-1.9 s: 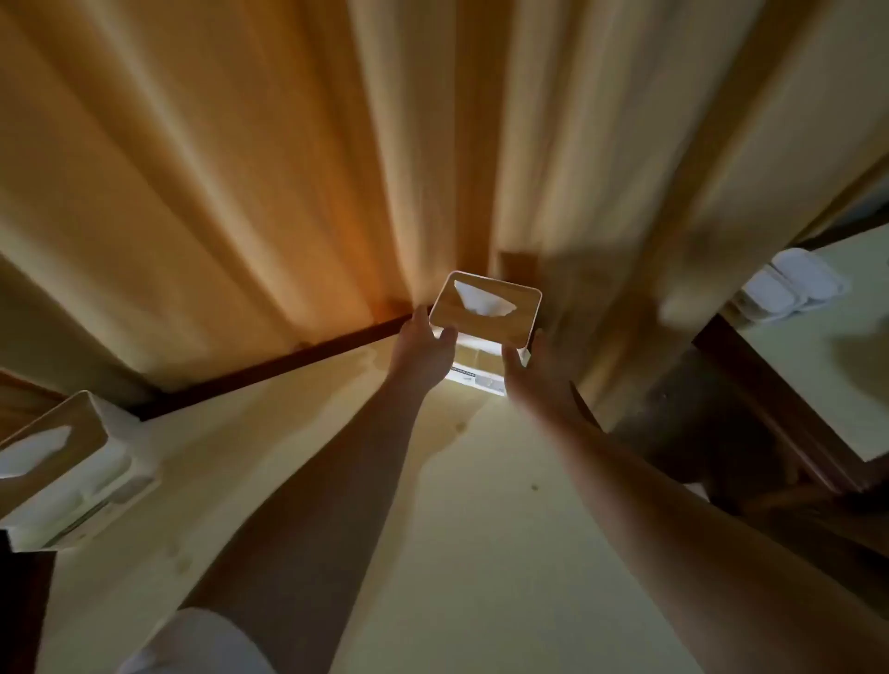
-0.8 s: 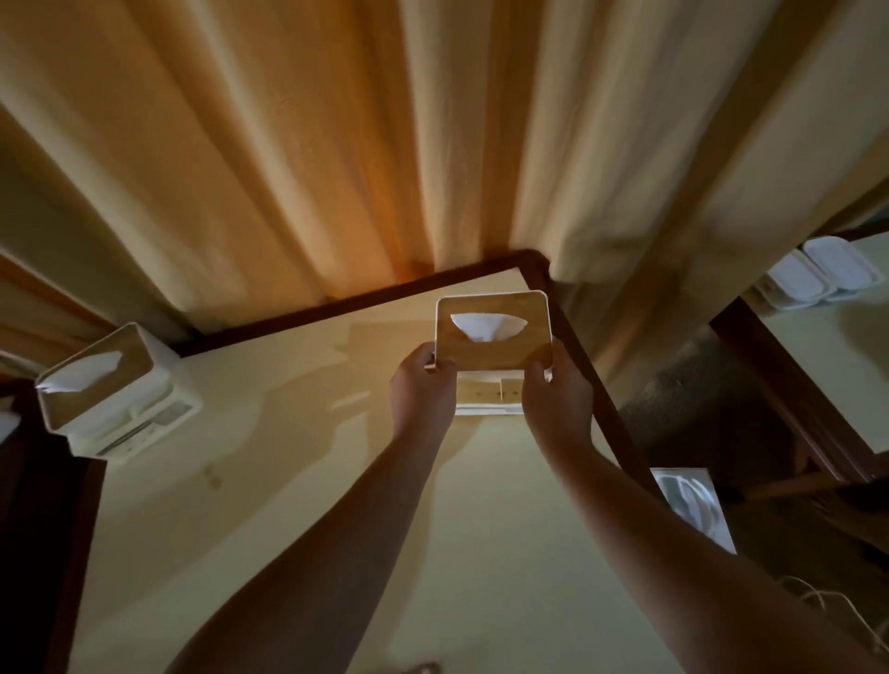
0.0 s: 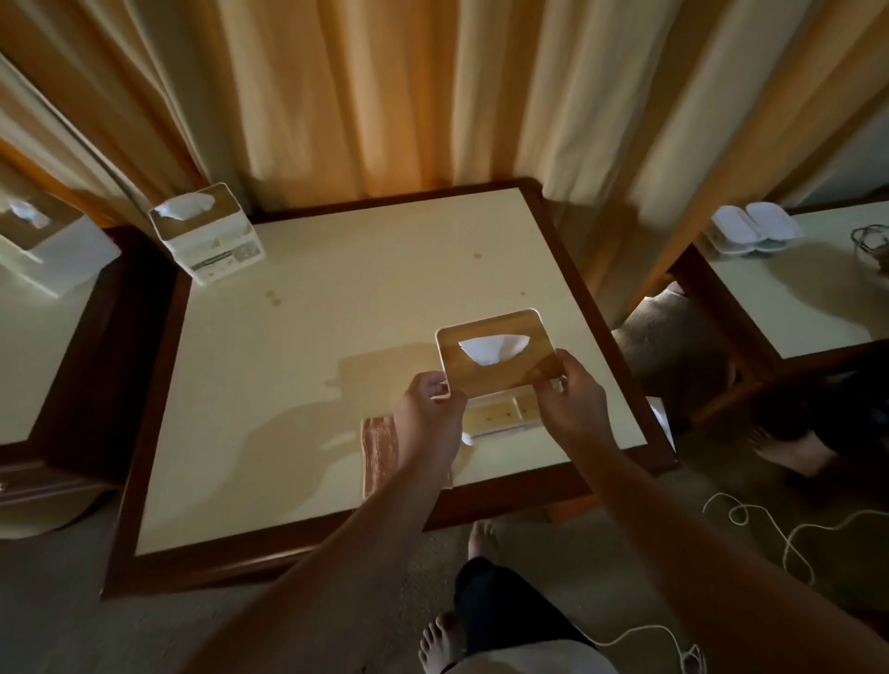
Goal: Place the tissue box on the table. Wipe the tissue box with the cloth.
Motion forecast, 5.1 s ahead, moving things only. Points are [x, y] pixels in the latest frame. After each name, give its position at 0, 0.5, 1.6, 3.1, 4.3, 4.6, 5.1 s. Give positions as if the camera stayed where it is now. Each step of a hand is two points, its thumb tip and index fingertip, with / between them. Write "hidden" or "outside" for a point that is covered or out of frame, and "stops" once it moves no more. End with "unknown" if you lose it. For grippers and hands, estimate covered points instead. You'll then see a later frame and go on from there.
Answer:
white tissue box with wooden lid: [496, 371] [514, 408] [512, 412] [496, 413] [497, 408] stops
pink-orange cloth: [397, 453] [397, 453] [397, 453] [422, 461] [460, 433] [447, 390] [452, 420]
left hand: [459, 388]/[450, 373] [479, 428]/[462, 411] [436, 453]/[424, 415] [417, 495]/[422, 468] [456, 450]/[472, 430] [433, 398]/[437, 387] [446, 442]/[463, 422]
right hand: [534, 367]/[541, 355] [548, 404]/[559, 384] [486, 469]/[486, 416] [476, 475]/[475, 415] [515, 478]/[471, 414] stops

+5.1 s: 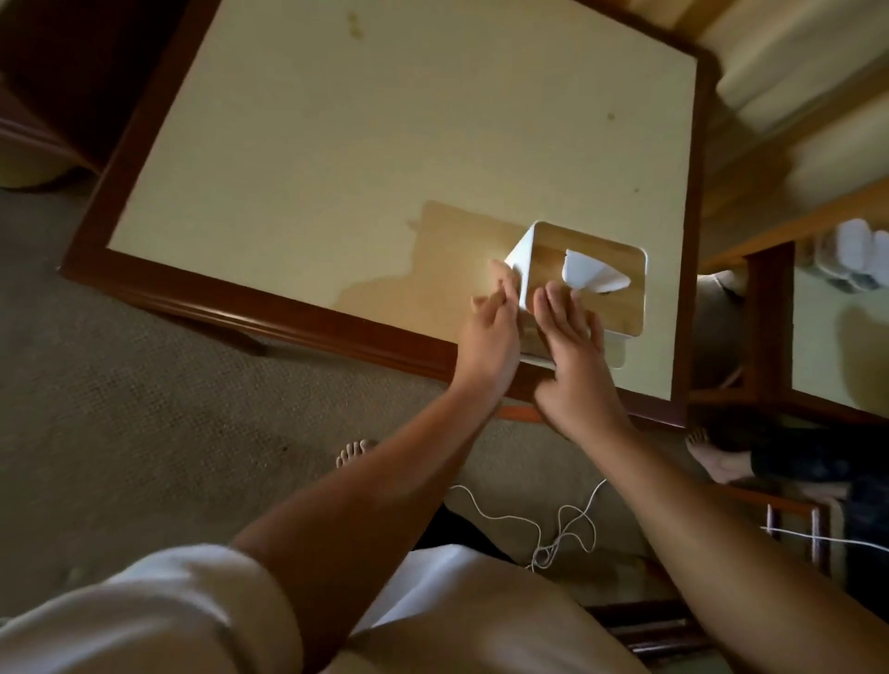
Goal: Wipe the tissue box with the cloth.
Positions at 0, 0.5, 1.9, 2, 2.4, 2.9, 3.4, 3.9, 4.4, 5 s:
white tissue box with wooden lid: [578, 290] [578, 290] [564, 297] [565, 297] [559, 308] [545, 305] [540, 307] [541, 308] [552, 308] [548, 306]
pink-orange cloth: [503, 282] [509, 293] [446, 347] [444, 347] [434, 346] [425, 337] [429, 330] [506, 240] [500, 256] [484, 322]
left hand: [507, 300]/[528, 289] [515, 321]/[540, 316] [436, 354]/[454, 333] [432, 361]/[458, 339] [428, 358]/[448, 336] [414, 355]/[442, 342] [422, 348]/[449, 335] [502, 271]/[523, 264] [495, 276]/[517, 265] [490, 342]/[515, 330]
right hand: [545, 372]/[546, 287] [544, 376]/[546, 287] [519, 309]/[551, 302] [514, 308]/[551, 298] [532, 348]/[538, 329] [558, 377]/[546, 342] [521, 388]/[534, 340] [519, 393]/[525, 318] [532, 405]/[523, 316] [512, 399]/[526, 316]

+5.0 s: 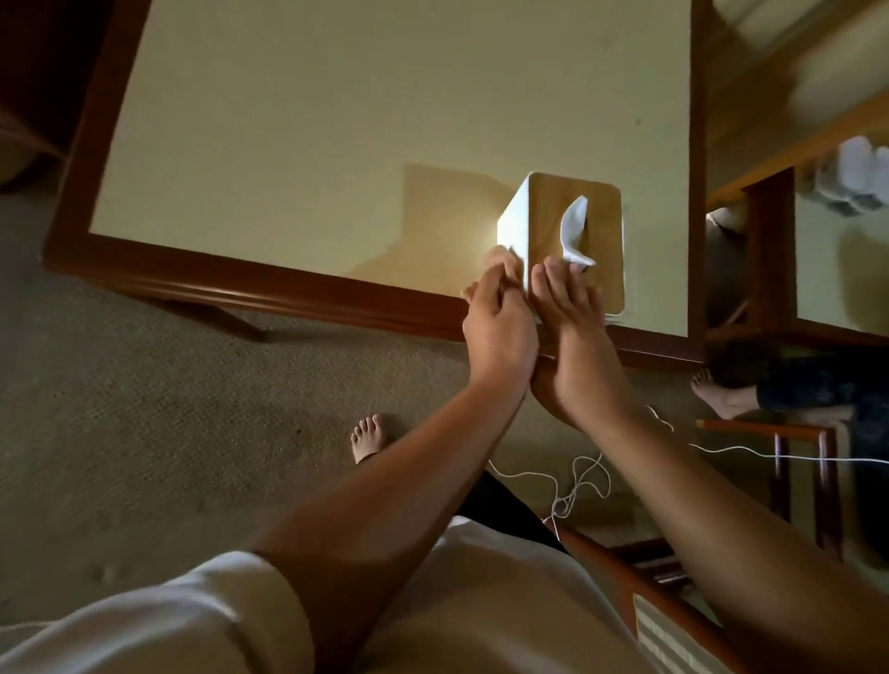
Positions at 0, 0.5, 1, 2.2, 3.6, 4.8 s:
white tissue box with wooden lid: [564, 247] [567, 247] [565, 249] [565, 249] [546, 267] [552, 263]
pink-orange cloth: [503, 268] [502, 213] [520, 172] [500, 311] [408, 290] [465, 250]
left hand: [510, 289]/[534, 274] [512, 224]/[543, 226] [511, 189]/[537, 205] [484, 298]/[505, 308] [402, 288]/[424, 274] [469, 266]/[488, 258]
right hand: [533, 348]/[543, 259] [548, 351]/[538, 265] [549, 356]/[540, 262] [533, 340]/[542, 264] [513, 340]/[534, 303] [522, 362]/[514, 274]

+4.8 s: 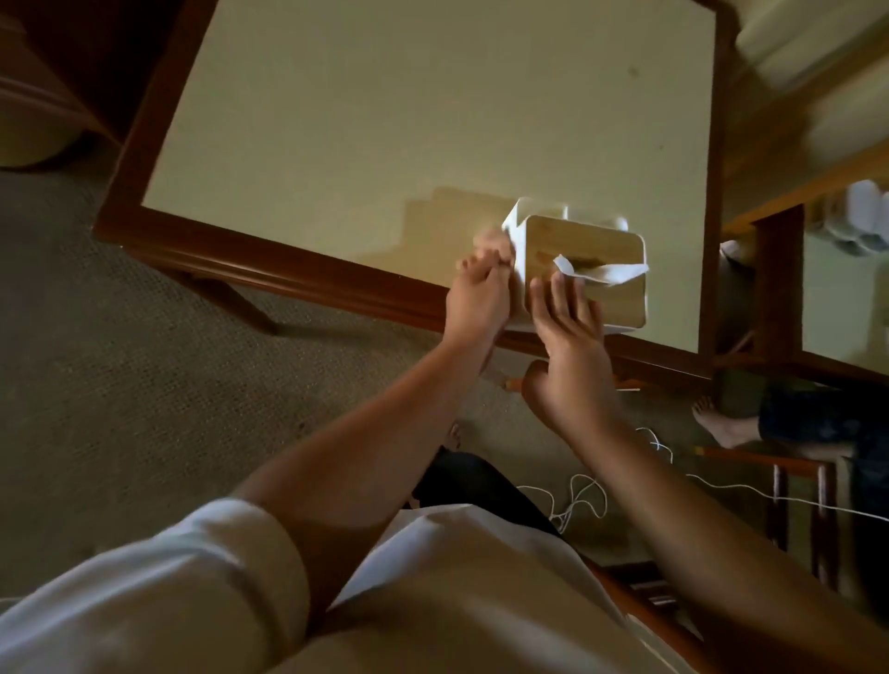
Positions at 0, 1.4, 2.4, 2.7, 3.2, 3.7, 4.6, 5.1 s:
white tissue box with wooden lid: [576, 268] [580, 277] [576, 278] [578, 281] [590, 283] [593, 278] stops
pink-orange cloth: [493, 250] [527, 208] [460, 314] [466, 305] [483, 293] [511, 227] [521, 303] [512, 314]
left hand: [497, 265]/[514, 260] [515, 247]/[547, 251] [429, 311]/[460, 300] [443, 305]/[474, 296] [479, 301]/[500, 299] [533, 244]/[509, 211] [521, 325]/[544, 324] [492, 310]/[516, 316]
right hand: [540, 362]/[540, 276] [541, 362]/[532, 277] [583, 354]/[579, 310] [552, 358]/[562, 317] [581, 331]/[593, 295] [585, 350]/[594, 289] [594, 343]/[590, 288] [583, 342]/[587, 289]

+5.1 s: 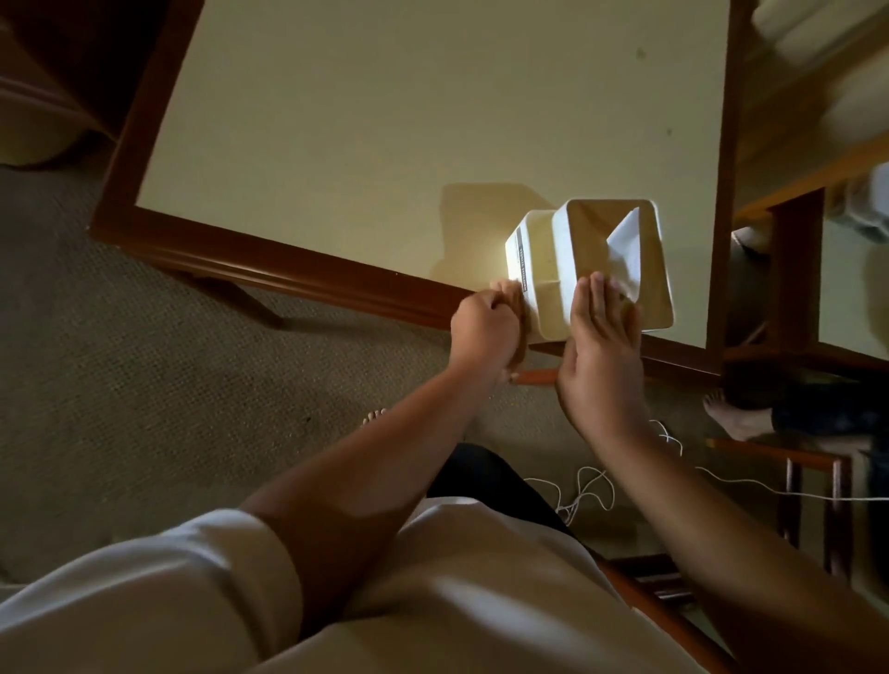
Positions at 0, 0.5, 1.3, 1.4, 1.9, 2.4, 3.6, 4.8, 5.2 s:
pink-orange cloth: [511, 311] [513, 275] [515, 243] [516, 255] [544, 207] [559, 254] [570, 236] [568, 250] [556, 254]
left hand: [490, 307]/[516, 313] [493, 284]/[519, 292] [509, 265]/[536, 255] [504, 281]/[539, 273] [542, 213]/[562, 200] [581, 187]/[587, 221] [606, 171]/[593, 215] [582, 267]/[597, 250] [556, 213]/[584, 222]
right hand: [584, 339]/[588, 285] [585, 348]/[591, 279] [581, 337]/[587, 278] [572, 341]/[585, 279] [549, 342]/[580, 280] [553, 350]/[586, 277] [559, 354]/[578, 287] [568, 358]/[579, 287] [562, 361]/[576, 293]

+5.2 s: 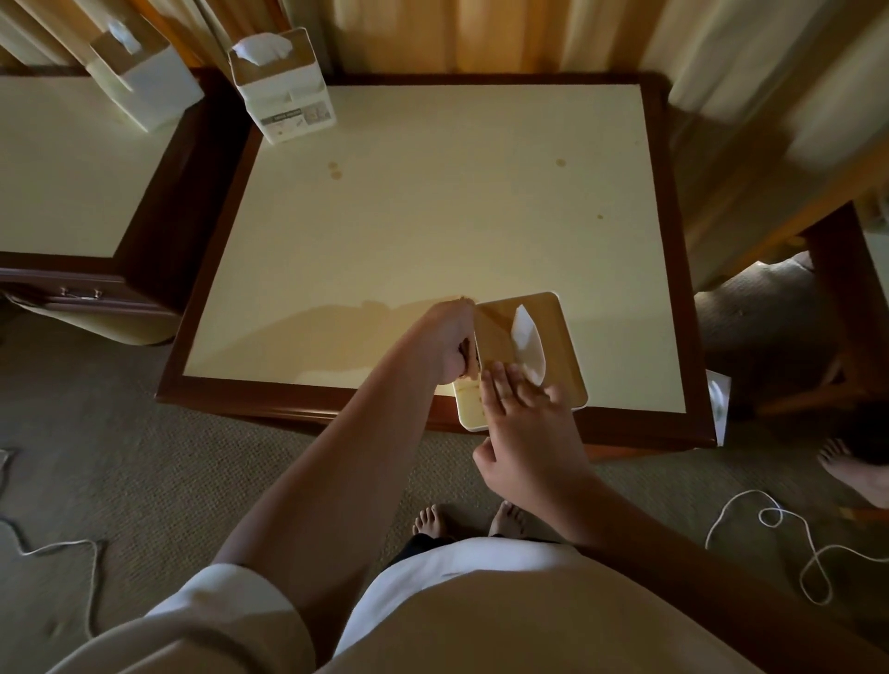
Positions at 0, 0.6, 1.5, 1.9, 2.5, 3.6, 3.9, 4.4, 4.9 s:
pink-orange cloth: [468, 359] [471, 346] [476, 354] [470, 355] [472, 360] [502, 342] [503, 342] [503, 342] [489, 341]
left hand: [466, 323]/[479, 329] [460, 283]/[482, 318] [511, 309]/[500, 329] [517, 287]/[502, 336] [484, 268]/[494, 329] [519, 291]/[517, 314] [550, 274]/[475, 316] [531, 278]/[449, 291] [517, 243]/[505, 315]
right hand: [495, 452]/[503, 386] [495, 447]/[503, 381] [498, 444]/[502, 378] [495, 443]/[502, 377] [497, 443]/[502, 377] [499, 444]/[500, 376] [498, 436]/[497, 406] [502, 450]/[508, 381] [501, 447]/[507, 375]

